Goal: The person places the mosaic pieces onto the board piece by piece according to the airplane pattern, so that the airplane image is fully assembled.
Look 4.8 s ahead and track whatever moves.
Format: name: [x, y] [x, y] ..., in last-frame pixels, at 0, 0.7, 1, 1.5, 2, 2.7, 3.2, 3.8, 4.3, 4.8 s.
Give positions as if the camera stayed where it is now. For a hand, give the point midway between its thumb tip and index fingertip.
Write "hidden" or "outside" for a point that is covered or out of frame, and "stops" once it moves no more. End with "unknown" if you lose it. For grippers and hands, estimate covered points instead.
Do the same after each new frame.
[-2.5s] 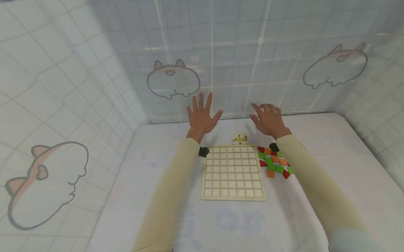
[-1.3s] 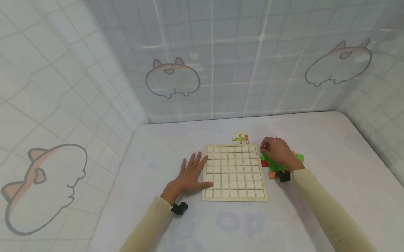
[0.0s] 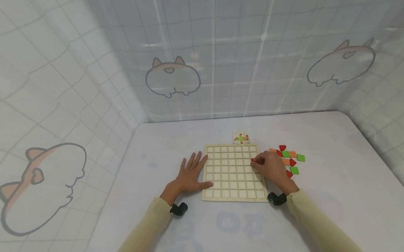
orange square tile: [273, 150] [273, 152] [272, 153] [272, 152] [260, 164] [255, 168] stops
red quarter-circle tile: [264, 164] [264, 164] [264, 164] [264, 164] hidden hidden [264, 164] [265, 163] [262, 169] [257, 173]
right hand: [249, 164] [256, 159] [267, 154] [267, 154] [254, 168] [252, 173] [257, 166] [260, 164] [260, 170] [255, 175]

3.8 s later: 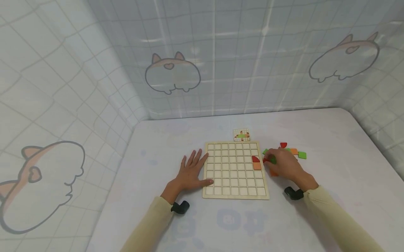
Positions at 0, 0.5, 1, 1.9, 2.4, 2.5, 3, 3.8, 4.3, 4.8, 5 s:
red quarter-circle tile: [266, 160] [264, 166] [258, 170] stops
orange square tile: [273, 173] [273, 173] [273, 173] [273, 173] [273, 173] [273, 173] [273, 172] [271, 173] [265, 170] [248, 166] [247, 166]
right hand: [261, 162] [261, 167] [256, 173] [257, 174] [265, 169] [268, 167] [268, 174] [267, 177] [262, 173] [244, 169] [244, 169]

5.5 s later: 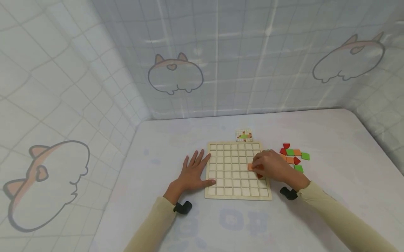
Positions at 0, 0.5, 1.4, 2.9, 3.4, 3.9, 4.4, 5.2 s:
orange square tile: hidden hidden [281, 158] [252, 174] stops
green square tile: [279, 165] [279, 165] [279, 165] [279, 165] [279, 165] [279, 165] [282, 166] [246, 164]
right hand: [249, 172] [266, 168] [278, 162] [250, 179] [257, 173] [268, 169] [275, 170] [240, 168]

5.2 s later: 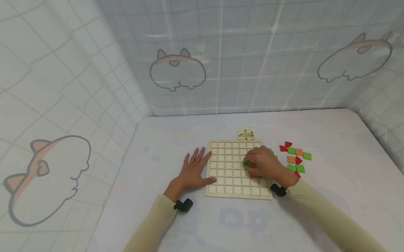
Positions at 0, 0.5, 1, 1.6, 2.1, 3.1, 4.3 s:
green square tile: [276, 157] [276, 157] [275, 158] [274, 160] [276, 159] [246, 171] [245, 173]
right hand: [241, 167] [239, 169] [247, 169] [264, 164] [270, 162] [241, 175] [244, 178]

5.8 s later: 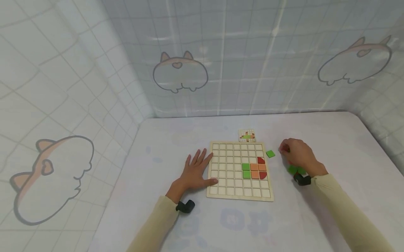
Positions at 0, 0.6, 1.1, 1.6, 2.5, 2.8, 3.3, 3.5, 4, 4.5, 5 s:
red quarter-circle tile: [283, 148] [252, 146] [238, 151] stops
orange square tile: [300, 154] [300, 154] [300, 154] [300, 154] hidden hidden hidden [307, 156] [314, 154] [316, 151] [295, 146]
right hand: [277, 152] [246, 147] [232, 151] [232, 153] [263, 154] [274, 156] [289, 158] [296, 158] [307, 157] [309, 157] [288, 150]

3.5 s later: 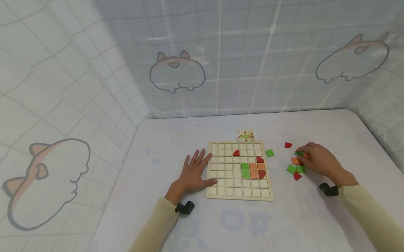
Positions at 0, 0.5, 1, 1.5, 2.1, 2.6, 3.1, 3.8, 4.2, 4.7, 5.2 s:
orange square tile: [306, 155] [312, 153] [314, 150] [294, 145] [254, 152] [236, 159] stops
right hand: [295, 157] [306, 156] [308, 156] [287, 148] [247, 156] [231, 164] [230, 162] [230, 161] [230, 163] [250, 156] [268, 154]

